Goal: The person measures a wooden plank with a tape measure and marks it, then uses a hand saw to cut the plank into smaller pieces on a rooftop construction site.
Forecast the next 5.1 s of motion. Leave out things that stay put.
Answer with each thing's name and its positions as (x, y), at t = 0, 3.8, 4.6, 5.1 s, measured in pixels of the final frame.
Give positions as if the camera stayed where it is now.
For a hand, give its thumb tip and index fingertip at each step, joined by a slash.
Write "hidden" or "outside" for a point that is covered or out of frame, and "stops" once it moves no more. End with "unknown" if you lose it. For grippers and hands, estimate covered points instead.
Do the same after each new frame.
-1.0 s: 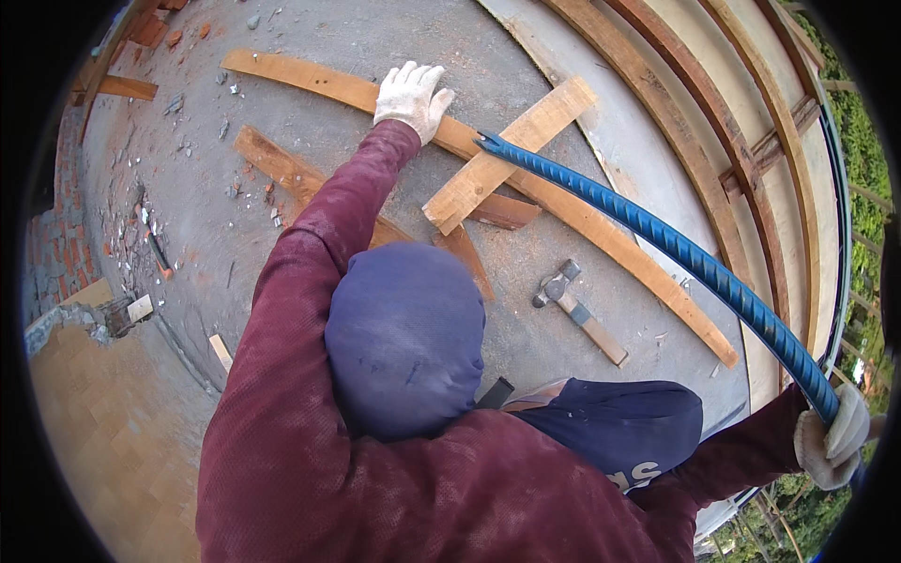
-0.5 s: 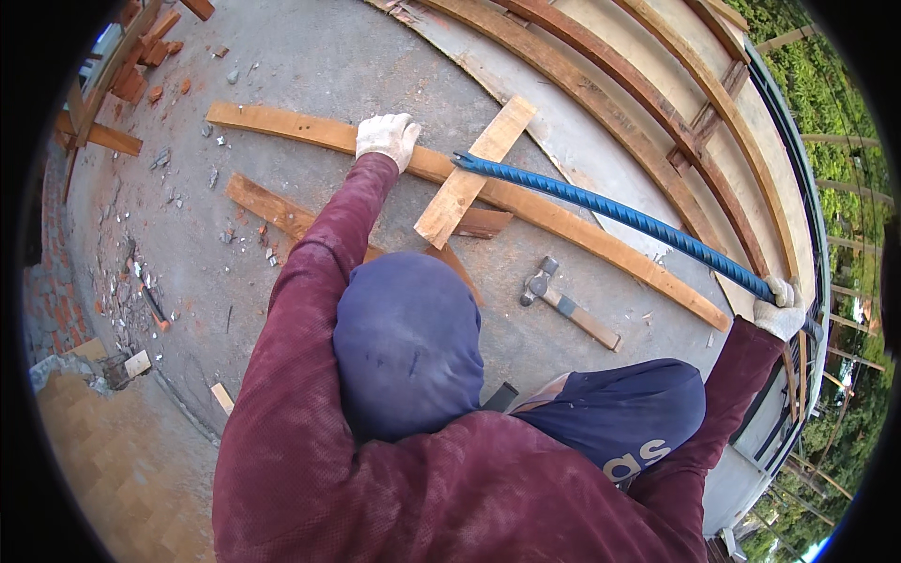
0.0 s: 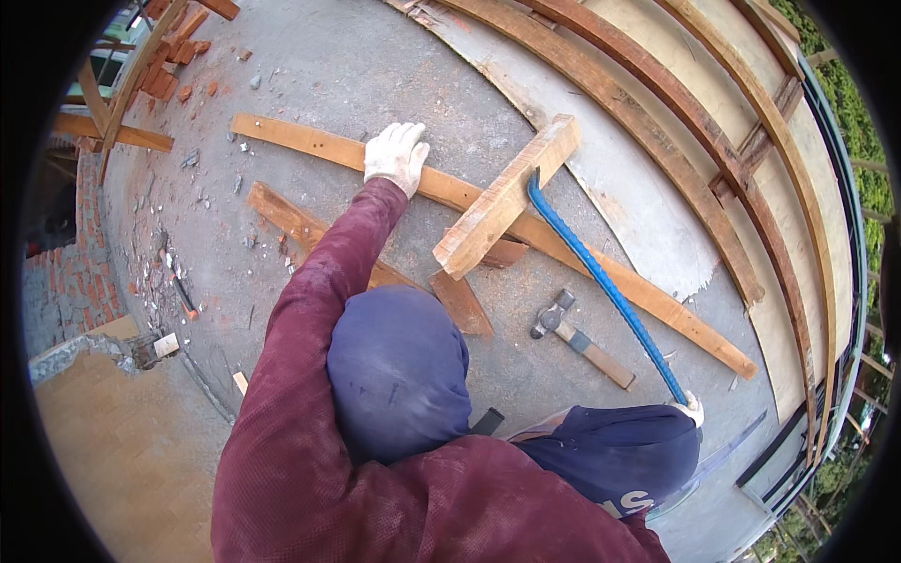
blue rebar crowbar: (608, 286) (203, 76) (226, 89) (220, 48)
short pale wooden plank: (507, 194) (407, 138) (412, 137) (410, 130)
long wooden plank: (514, 221) (421, 197) stops
left hand: (425, 149)/(421, 129) (352, 212)/(324, 197) (356, 204)/(327, 193) (352, 201)/(327, 193)

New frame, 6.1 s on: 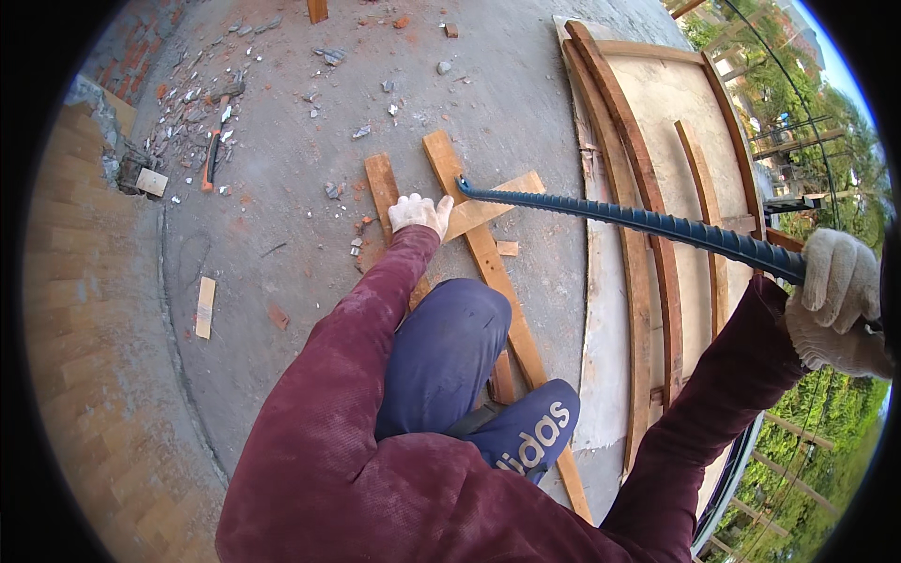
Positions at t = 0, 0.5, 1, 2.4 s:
blue rebar crowbar: (641, 220) (613, 287) (614, 285) (539, 310)
left hand: (450, 199)/(426, 204) (429, 202)/(420, 208) (420, 201)/(412, 206) (413, 194)/(407, 184)

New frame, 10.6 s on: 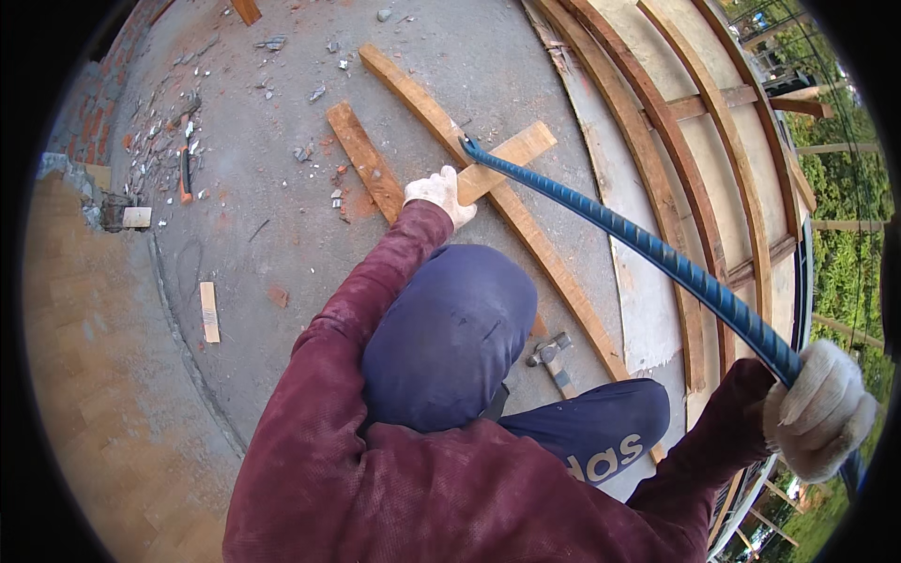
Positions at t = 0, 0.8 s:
blue rebar crowbar: (641, 242) (551, 293)
left hand: (471, 207)/(446, 179) (466, 201)/(449, 161)
right hand: (825, 441)/(827, 432) (634, 440)/(630, 435)

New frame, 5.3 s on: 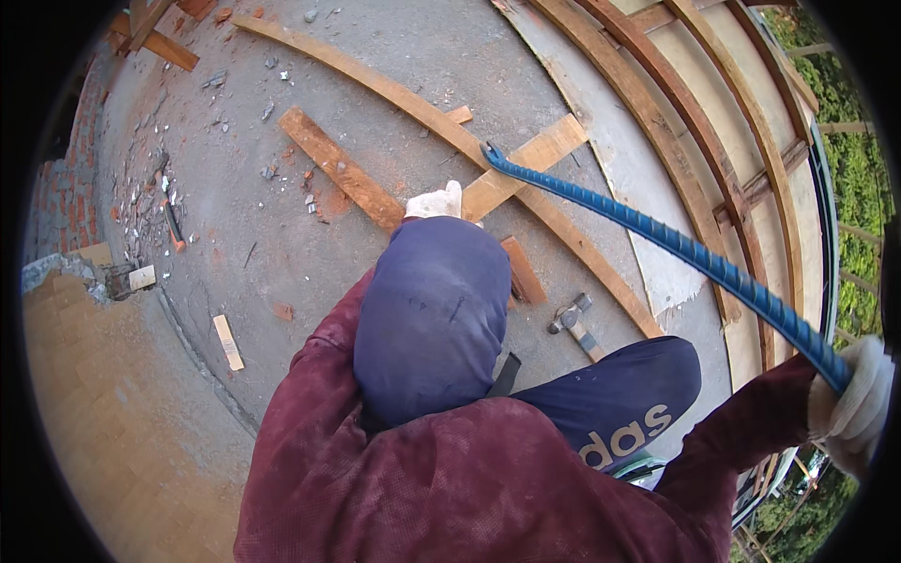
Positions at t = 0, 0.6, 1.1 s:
blue rebar crowbar: (669, 239) (570, 259) (671, 384)
short pale wooden plank: (521, 167) (520, 158) (472, 158)
left hand: (472, 223)/(448, 199) (471, 213)/(445, 182) (393, 210)/(388, 178)
right hand: (845, 456)/(836, 446) (682, 385)/(680, 380) (786, 507)/(782, 501)

